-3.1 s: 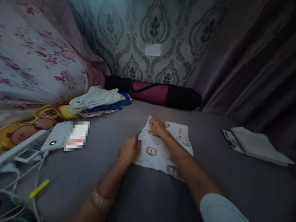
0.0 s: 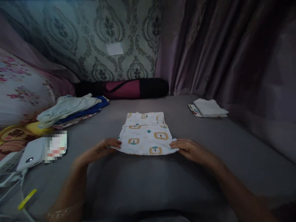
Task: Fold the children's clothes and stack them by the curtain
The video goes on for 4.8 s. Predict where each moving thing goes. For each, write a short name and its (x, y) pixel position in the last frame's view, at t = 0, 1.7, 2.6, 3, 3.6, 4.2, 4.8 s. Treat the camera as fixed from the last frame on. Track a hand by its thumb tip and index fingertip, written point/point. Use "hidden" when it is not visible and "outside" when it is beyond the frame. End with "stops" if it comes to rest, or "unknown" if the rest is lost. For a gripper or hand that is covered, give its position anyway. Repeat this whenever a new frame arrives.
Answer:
white child's garment with lion print: (146, 133) (147, 127) stops
left hand: (113, 149)/(119, 147) (127, 122)/(126, 119) (126, 123)/(127, 121) (140, 123)/(138, 118) (141, 126)/(136, 121) (132, 122)/(130, 118) (125, 122)/(126, 119)
right hand: (178, 150)/(170, 147) (168, 120)/(168, 118) (169, 120)/(166, 120) (158, 118)/(160, 112) (155, 124)/(159, 118) unknown

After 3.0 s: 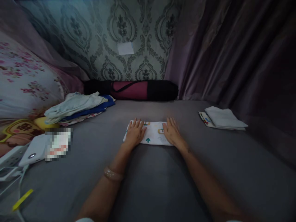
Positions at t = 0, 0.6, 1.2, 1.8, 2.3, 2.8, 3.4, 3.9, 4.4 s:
left hand: (144, 128)/(143, 122) (145, 132)/(141, 125) (136, 126)/(134, 122) (129, 125)/(130, 122) (125, 125)/(128, 122) (121, 125)/(125, 120) (125, 123)/(128, 120) (148, 133)/(149, 126) (144, 133)/(141, 126)
right hand: (164, 125)/(167, 119) (160, 131)/(165, 124) unknown

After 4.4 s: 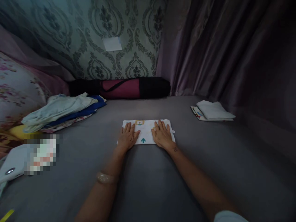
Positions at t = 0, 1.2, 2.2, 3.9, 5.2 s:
white child's garment with lion print: (147, 132) (146, 132) (146, 132) (148, 131) (137, 133)
left hand: (139, 132)/(135, 125) (120, 145)/(118, 143) unknown
right hand: (152, 130)/(155, 122) (165, 133)/(171, 136) (170, 128)/(173, 132) (165, 127)/(164, 124) (138, 125)/(137, 123)

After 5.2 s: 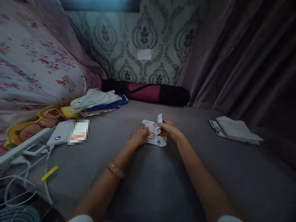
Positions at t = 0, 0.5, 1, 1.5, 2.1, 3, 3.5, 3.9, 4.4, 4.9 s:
white child's garment with lion print: (155, 133) (151, 131) (150, 131) (150, 131) (150, 131) (150, 131) (151, 132) (152, 132) (151, 131) (151, 128)
left hand: (149, 134)/(149, 130) (139, 127)/(142, 133) (143, 131)/(140, 133) (140, 132)/(139, 127) (134, 129)/(136, 126) (131, 128)/(133, 127) (142, 129)/(139, 131) (144, 130)/(141, 132) (147, 130)/(144, 131) (148, 122)/(143, 120)
right hand: (157, 125)/(156, 124) (143, 128)/(143, 127) (157, 117)/(155, 116) (149, 129)/(151, 123) (140, 126)/(144, 120) (136, 130)/(137, 125) (156, 128)/(152, 123) unknown

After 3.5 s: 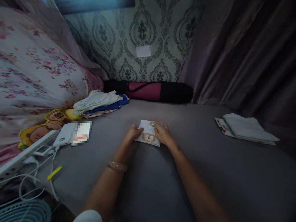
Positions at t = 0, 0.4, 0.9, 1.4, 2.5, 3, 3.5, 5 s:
white child's garment with lion print: (149, 133) (151, 132) (150, 132) (149, 129) (159, 127) (163, 129) (164, 132) (164, 132)
left hand: (142, 130)/(139, 132) (143, 131)/(140, 132) (146, 131)/(143, 131) (146, 123)/(142, 120) (143, 123)/(142, 126) (153, 131)/(149, 124) (153, 136)/(155, 131) (144, 130)/(146, 128)

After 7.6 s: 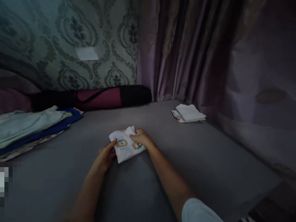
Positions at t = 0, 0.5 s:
white child's garment with lion print: (127, 144) (120, 147)
right hand: (130, 136)/(133, 136) (124, 134)/(127, 136)

